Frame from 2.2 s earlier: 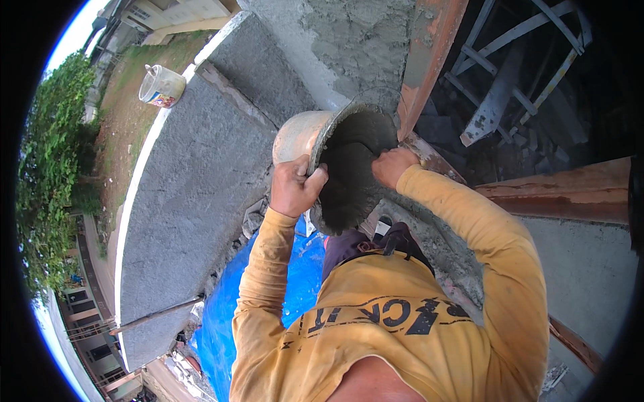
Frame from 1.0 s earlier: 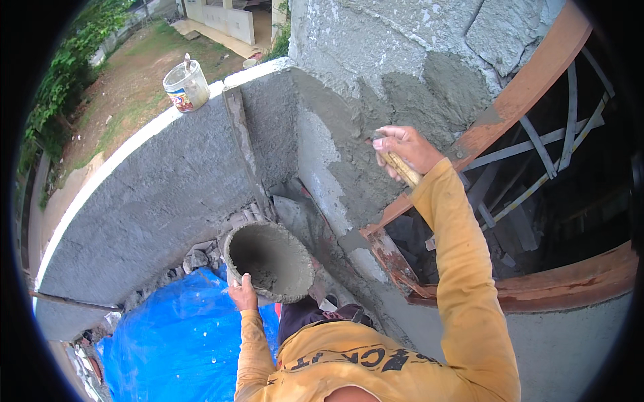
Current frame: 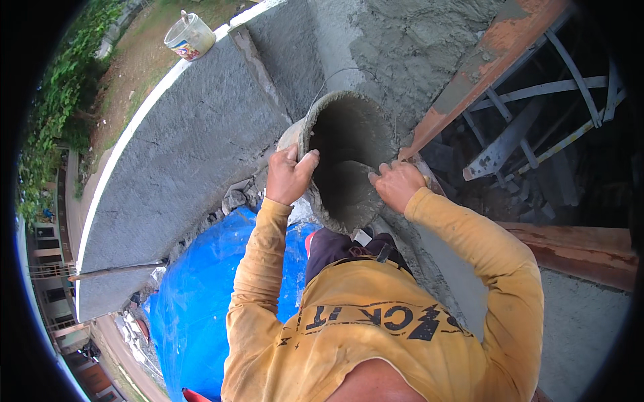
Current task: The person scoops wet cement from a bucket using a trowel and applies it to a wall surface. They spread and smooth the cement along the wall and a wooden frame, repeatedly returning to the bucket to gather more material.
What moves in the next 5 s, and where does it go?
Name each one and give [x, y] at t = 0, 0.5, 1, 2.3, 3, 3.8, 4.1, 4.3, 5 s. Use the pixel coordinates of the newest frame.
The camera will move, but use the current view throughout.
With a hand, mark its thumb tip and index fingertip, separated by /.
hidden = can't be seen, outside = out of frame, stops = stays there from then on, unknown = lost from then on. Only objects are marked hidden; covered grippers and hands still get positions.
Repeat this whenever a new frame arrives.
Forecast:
cement-coated mortar bucket: [340, 159] [346, 175] [274, 208] [374, 202] [391, 242] [391, 277] [384, 295] [380, 292] [375, 289]
pointed trowel with wooden handle: [360, 177] [354, 207] [405, 160] [408, 276] [451, 266] [434, 309] [430, 319] [424, 319] [410, 311]
left hand: [315, 154]/[302, 166] [337, 172]/[323, 183] [248, 222]/[247, 218] [376, 185]/[369, 183] [392, 257]/[391, 246] [382, 213]/[376, 201] [358, 183]/[350, 176] [351, 183]/[344, 176] [369, 188]/[362, 178]
right hand: [387, 178]/[383, 169] [375, 220]/[373, 209] [408, 160]/[403, 159] [388, 280]/[388, 285] [428, 264]/[433, 260] [417, 298]/[414, 299] [410, 311]/[411, 312] [406, 313]/[409, 315] [391, 307]/[392, 308]

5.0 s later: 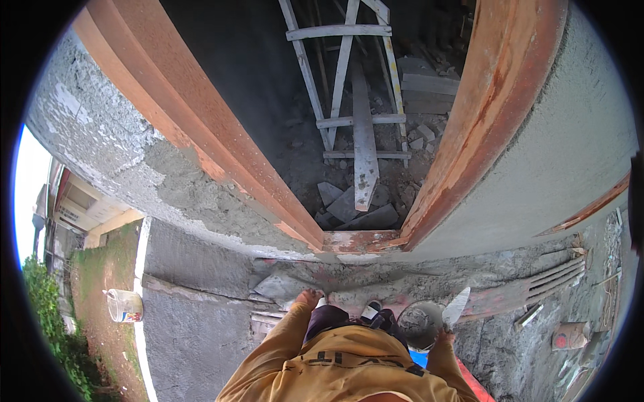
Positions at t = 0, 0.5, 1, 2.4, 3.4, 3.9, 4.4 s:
pointed trowel with wooden handle: [454, 312] [442, 311] [429, 307] [411, 322] [382, 255] [378, 280] [234, 266]
left hand: [321, 293]/[312, 291] [292, 301]/[284, 301] [284, 280]/[277, 283] [288, 284]/[284, 286] [284, 354]/[286, 360] [293, 343]/[297, 350] [275, 342]/[280, 348]
right hand: [438, 327]/[441, 326] [432, 329]/[440, 330] [420, 323]/[425, 326] [396, 337]/[402, 336] [386, 272]/[400, 264] [387, 290]/[395, 280] [251, 269]/[255, 256]

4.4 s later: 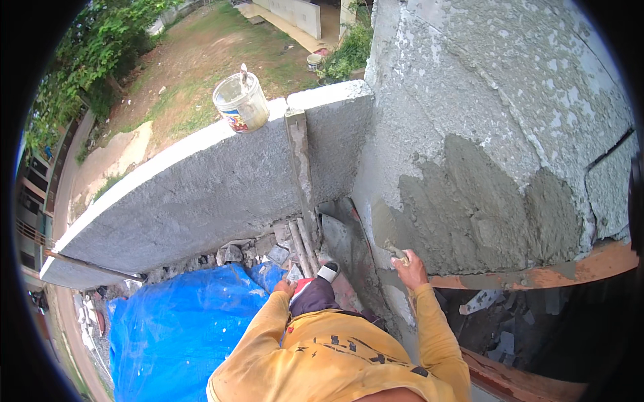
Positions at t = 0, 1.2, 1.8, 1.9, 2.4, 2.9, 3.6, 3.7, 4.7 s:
pointed trowel with wooden handle: [388, 239] [313, 97] [318, 93] stops
long wooden screed board: [304, 181] [304, 181] [304, 181] [304, 181] [304, 181] [304, 181] [302, 155] [301, 153] [340, 238]
left hand: [297, 281]/[290, 285] [253, 277]/[254, 285] [265, 271]/[263, 280] [270, 252]/[267, 260] [355, 195]/[371, 207] [284, 177]/[278, 182] [313, 139]/[284, 136] [311, 138]/[283, 136] [349, 236]/[332, 205]
right hand: [395, 260]/[404, 252] [337, 105]/[338, 90] [339, 183]/[345, 175] [357, 238]/[359, 247] [353, 202]/[367, 181] [407, 322]/[416, 329] [401, 311]/[403, 315] [400, 313]/[401, 317] [385, 348]/[383, 351]

